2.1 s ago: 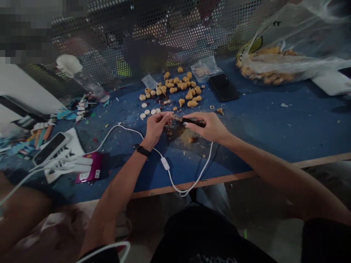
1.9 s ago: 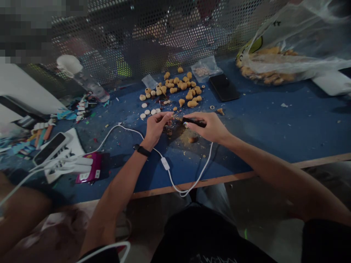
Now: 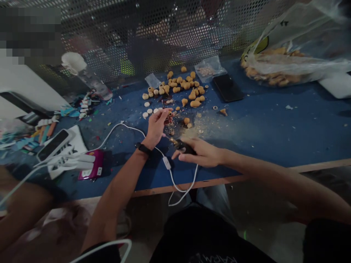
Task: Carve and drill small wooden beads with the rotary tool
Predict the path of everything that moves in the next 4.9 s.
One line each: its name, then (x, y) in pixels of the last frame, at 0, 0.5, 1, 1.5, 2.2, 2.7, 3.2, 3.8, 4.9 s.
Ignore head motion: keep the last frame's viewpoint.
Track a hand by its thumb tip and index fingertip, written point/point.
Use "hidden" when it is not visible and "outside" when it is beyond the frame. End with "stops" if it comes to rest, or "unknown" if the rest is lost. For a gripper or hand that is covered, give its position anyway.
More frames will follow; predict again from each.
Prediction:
black corded rotary tool: (186, 148) (176, 168) (191, 140) (209, 105) (207, 107) (205, 107) (205, 107) (205, 107) (201, 116)
small drilled wooden bead: (170, 114) (171, 113) (169, 111) (164, 112) (161, 109) (161, 110) (160, 110) (143, 107) (163, 113)
left hand: (168, 108)/(172, 111) (170, 109)/(172, 111) (168, 110)/(169, 109) (163, 113)/(166, 111) (160, 114)/(162, 112) (160, 115)/(161, 112) (158, 116)/(160, 111) (145, 108)/(145, 105) (164, 115)/(163, 114)
right hand: (177, 156)/(180, 154) (171, 177)/(169, 167) (182, 147)/(179, 142) (200, 107)/(200, 110) (198, 108)/(200, 110) (197, 109)/(197, 109) (196, 110)/(197, 109) (196, 110)/(196, 109) (193, 118)/(193, 114)

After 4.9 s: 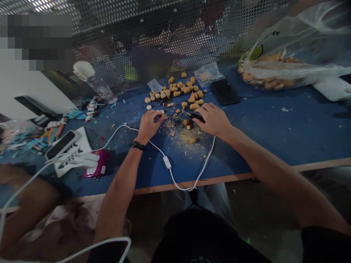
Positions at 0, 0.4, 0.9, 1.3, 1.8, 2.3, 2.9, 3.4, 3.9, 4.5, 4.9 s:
small drilled wooden bead: (164, 115) (170, 115) (172, 117) (176, 121) (176, 121) (176, 120) (177, 121) (177, 122) (177, 122) (174, 117) (171, 116)
left hand: (165, 117)/(164, 116) (171, 117)/(171, 114) (175, 121)/(173, 114) (179, 124)/(178, 118) (181, 125)/(177, 119) (181, 125)/(176, 119) (181, 126)/(178, 121) (182, 128)/(177, 122) (181, 126)/(177, 121) (177, 121)/(175, 116) (171, 117)/(172, 115)
right hand: (193, 120)/(193, 116) (173, 137)/(172, 137) (176, 126)/(174, 129) (180, 120)/(178, 121) (180, 120)/(177, 121) (181, 122)/(177, 121) (181, 123)/(180, 124) (179, 123)/(180, 122) (180, 122)/(180, 122) (183, 124)/(180, 125) (180, 135)/(181, 138)

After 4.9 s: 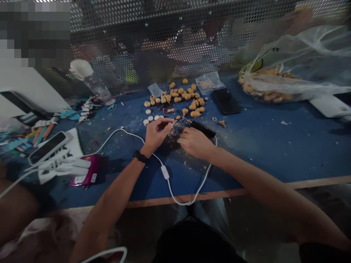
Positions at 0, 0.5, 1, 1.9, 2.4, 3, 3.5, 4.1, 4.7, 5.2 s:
black corded rotary tool: (202, 129) (202, 125) (199, 123) (198, 122) (197, 122) (197, 123) (197, 122) (189, 138) (179, 161) (181, 151)
small drilled wooden bead: (172, 123) (174, 125) (174, 126) (184, 140) (182, 137) (183, 138) (184, 137) (168, 121) stops
left hand: (172, 124)/(173, 122) (178, 129)/(174, 124) (178, 130)/(175, 123) (191, 148)/(186, 137) (188, 145)/(183, 135) (188, 145)/(184, 137) (189, 144)/(185, 137) (173, 123)/(168, 118) (174, 126)/(171, 121) (173, 125)/(169, 121)
right hand: (181, 143)/(181, 146) (193, 122)/(193, 121) (194, 124)/(195, 120) (192, 122)/(192, 117) (192, 122)/(192, 117) (192, 123)/(193, 118) (192, 123)/(193, 117) (179, 129)/(182, 133) (168, 160)/(170, 162) (173, 148)/(175, 151)

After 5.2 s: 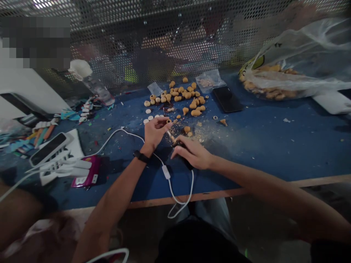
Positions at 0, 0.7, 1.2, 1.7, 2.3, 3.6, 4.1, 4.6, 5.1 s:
black corded rotary tool: (182, 150) (183, 161) (184, 159) (179, 167) (178, 167) (199, 134) stops
small tan and brown gourd piece: hidden hidden (210, 137) (251, 152) stops
right hand: (174, 148)/(175, 150) (171, 151)/(175, 160) (176, 155)/(174, 160) (171, 170)/(169, 171) (169, 169)/(171, 171) (189, 133)/(195, 141) (187, 134)/(194, 141) stops

